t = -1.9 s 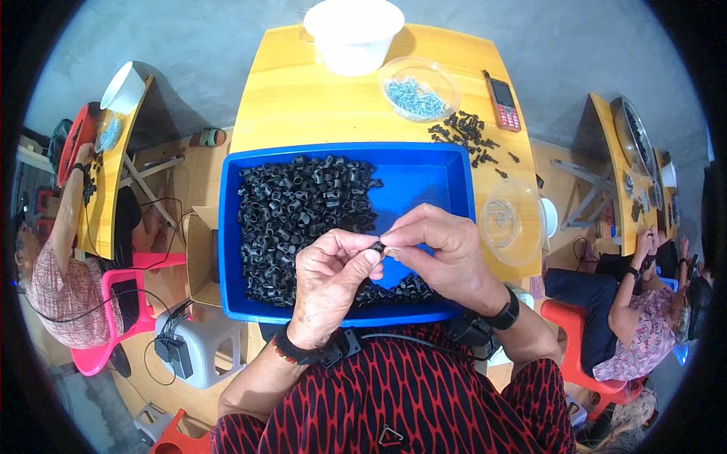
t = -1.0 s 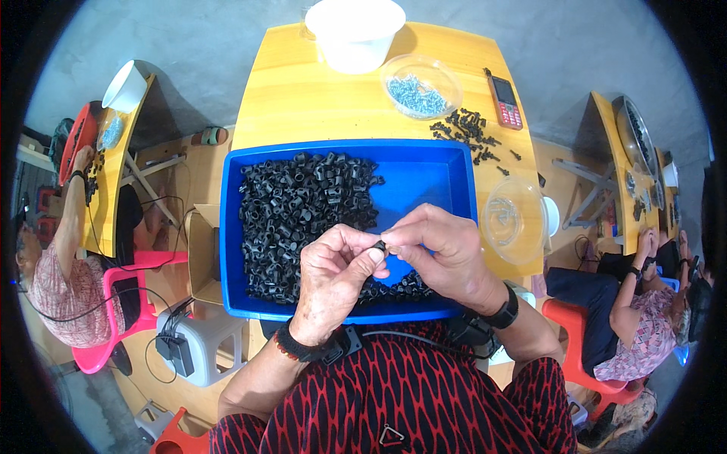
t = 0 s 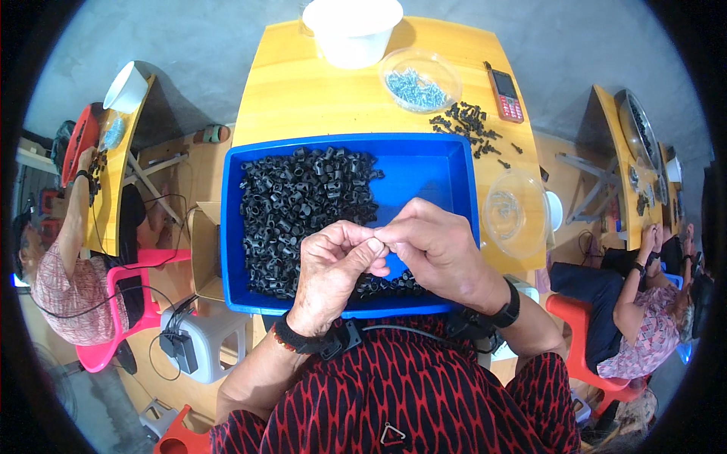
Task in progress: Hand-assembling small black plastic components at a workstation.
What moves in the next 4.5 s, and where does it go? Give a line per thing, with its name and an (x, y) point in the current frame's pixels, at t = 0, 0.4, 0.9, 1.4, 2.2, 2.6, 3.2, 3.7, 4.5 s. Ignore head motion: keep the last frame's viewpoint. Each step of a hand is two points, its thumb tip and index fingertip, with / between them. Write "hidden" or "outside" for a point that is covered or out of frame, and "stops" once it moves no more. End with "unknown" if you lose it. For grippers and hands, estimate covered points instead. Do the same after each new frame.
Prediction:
black plastic housing: (379, 242) (378, 235) (381, 228) (378, 224) (380, 225) (377, 228) (377, 227) (197, 251) (198, 252)
left hand: (375, 240)/(378, 237) (370, 234)/(376, 233) (376, 235)/(379, 233) (372, 231)/(374, 227) (372, 234)/(374, 227) (373, 232)/(374, 227) (373, 232)/(372, 230) (191, 263)/(186, 246) (192, 255)/(195, 251)
right hand: (402, 236)/(382, 231) (376, 260)/(376, 226) (385, 250)/(387, 218) (382, 244)/(380, 211) (380, 240)/(380, 206) (377, 243)/(381, 220) (376, 247)/(379, 217) (380, 209)/(371, 196) (404, 210)/(395, 203)

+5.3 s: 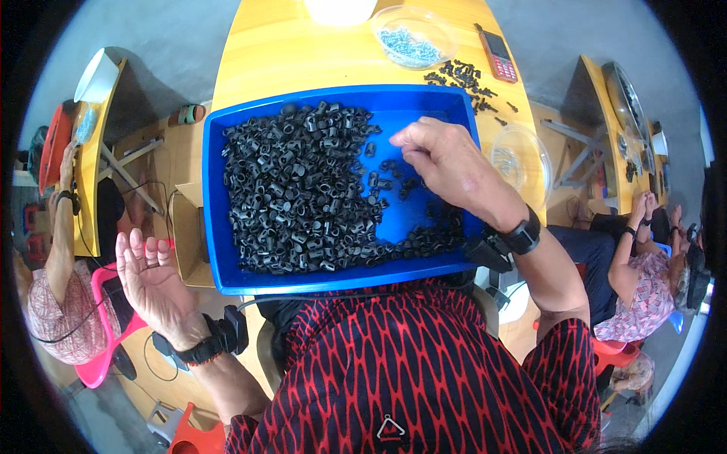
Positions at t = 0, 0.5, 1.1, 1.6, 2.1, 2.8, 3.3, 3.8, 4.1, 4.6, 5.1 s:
black plastic housing: hidden (383, 187) (385, 229) (398, 201) (396, 197) (391, 193) (397, 191) stops
small metal spring: hidden hidden hidden hidden (506, 167) (500, 157) (452, 170) (405, 185) hidden hidden hidden
left hand: (124, 261)/(123, 233) (230, 235)/(235, 202) (378, 225)/(362, 210) (392, 198)/(394, 192) (389, 195)/(393, 185) (382, 188)/(388, 177) (390, 189)/(396, 180) (390, 192)/(393, 184) (387, 190)/(389, 186) stops
right hand: (408, 152)/(402, 145) (395, 192)/(395, 181) (392, 237)/(398, 226) (513, 171)/(513, 168) (511, 174)/(513, 173) (510, 157)/(497, 143) (461, 171)/(454, 159) (418, 184)/(413, 175) (420, 194)/(407, 184) (418, 198)/(416, 189) (415, 199)/(412, 191)

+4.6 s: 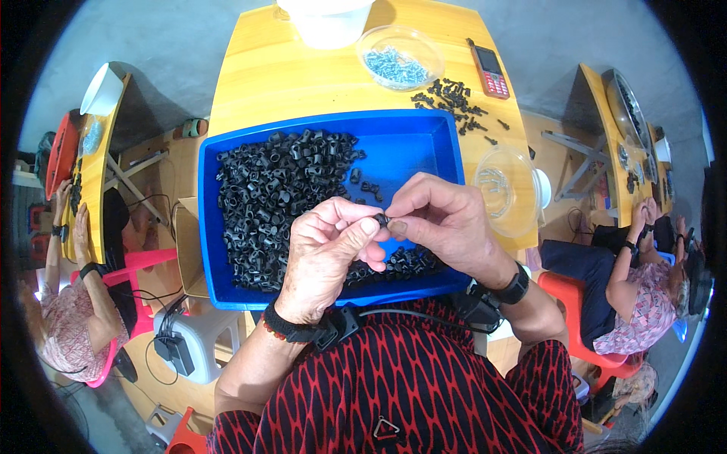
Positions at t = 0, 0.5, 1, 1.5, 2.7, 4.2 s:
black plastic housing: (381, 220) (377, 222) (381, 223) (381, 223) (323, 211) (349, 218)
left hand: (370, 220)/(374, 216) (368, 220)/(371, 217) (367, 219)/(374, 216) (371, 220)/(376, 217) (313, 217)/(317, 199) (341, 221)/(343, 213)
right hand: (395, 225)/(392, 216) (392, 226)/(388, 218) (399, 219)/(392, 214) (398, 221)/(395, 215) (404, 220)/(401, 216) (363, 217)/(356, 204)

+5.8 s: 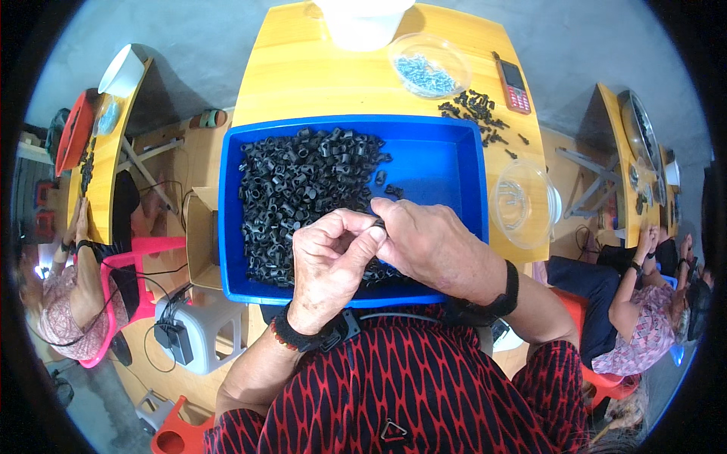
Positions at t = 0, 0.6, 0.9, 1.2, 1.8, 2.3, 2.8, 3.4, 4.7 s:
black plastic housing: (378, 225) (291, 211) (156, 241) hidden hidden hidden hidden hidden hidden
black plastic housing: hidden (424, 213) (423, 213) (422, 213) (386, 239) (397, 217) (397, 212) (398, 213) (411, 218)
small metal spring: hidden hidden hidden hidden hidden hidden hidden (516, 193) (413, 214)
left hand: (381, 234)/(380, 228) (288, 225)/(287, 215) (160, 251)/(163, 240) (164, 246)/(166, 246) (359, 258)/(356, 228) (389, 219)/(385, 215) (386, 212)/(384, 207) (390, 212)/(387, 211) (404, 221)/(404, 217)
right hand: (379, 243)/(386, 215) (440, 188)/(439, 177) (428, 215)/(429, 209) (423, 221)/(422, 207) (400, 242)/(403, 232) (497, 198)/(494, 188) (513, 204)/(511, 200) (525, 193)/(517, 188) (422, 217)/(420, 208)

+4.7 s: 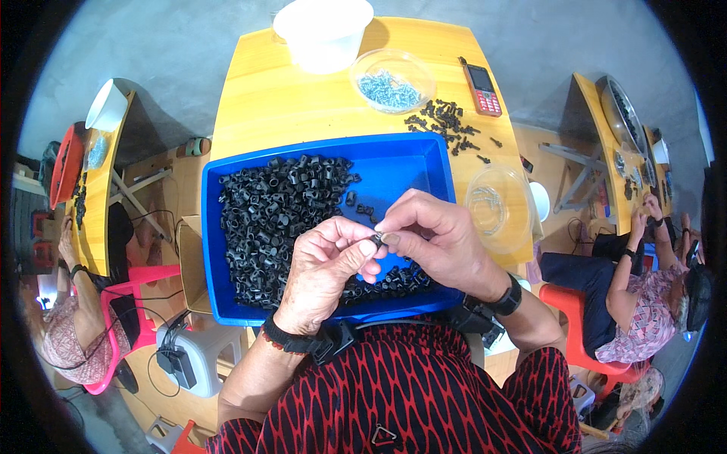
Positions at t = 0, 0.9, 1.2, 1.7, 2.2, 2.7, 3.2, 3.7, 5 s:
black plastic housing: (376, 239) (374, 240) (379, 243) (376, 245) (378, 245) (373, 244) (372, 243) (372, 241) (354, 226)
left hand: (371, 243)/(372, 238) (368, 240)/(369, 238) (371, 242)/(371, 240) (366, 241)/(365, 245) (362, 240)/(369, 238) (359, 239)/(367, 238) (355, 237)/(367, 232) (355, 236)/(364, 233) (346, 228)/(353, 220)
right hand: (389, 237)/(385, 228) (395, 244)/(388, 238) (396, 243)/(391, 237) (399, 249)/(390, 240) (395, 248)/(393, 241) (395, 247)/(388, 242) (401, 244)/(390, 239) (394, 248)/(388, 231) (390, 226)/(378, 218)

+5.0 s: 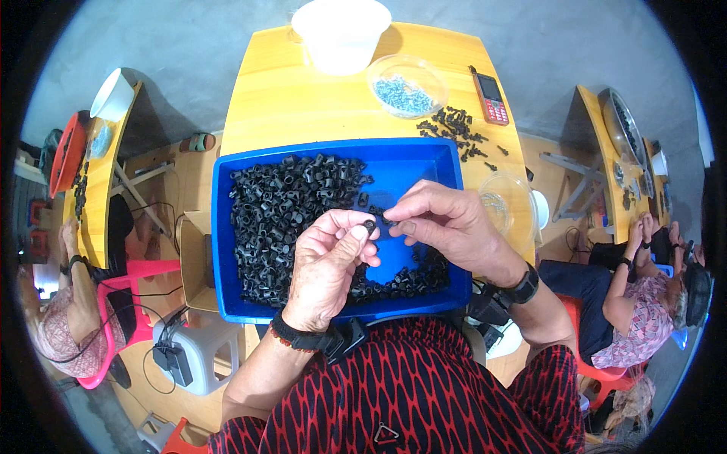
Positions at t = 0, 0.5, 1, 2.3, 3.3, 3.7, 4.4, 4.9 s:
black plastic housing: (369, 226) (376, 230) (378, 233) (380, 231) (380, 241) (383, 237) (324, 230) (171, 273)
left hand: (362, 227)/(368, 219) (368, 230)/(375, 224) (369, 232)/(374, 225) (375, 234)/(375, 230) (381, 246)/(380, 250) (380, 246)/(382, 244) (316, 236)/(321, 231) (170, 284)/(168, 276)
right hand: (405, 227)/(393, 218) (399, 222)/(393, 213) (396, 229)/(387, 221) (382, 251)/(395, 229) (378, 259)/(393, 238) (380, 257)/(383, 223) (383, 239)/(385, 207) (380, 231)/(374, 224)

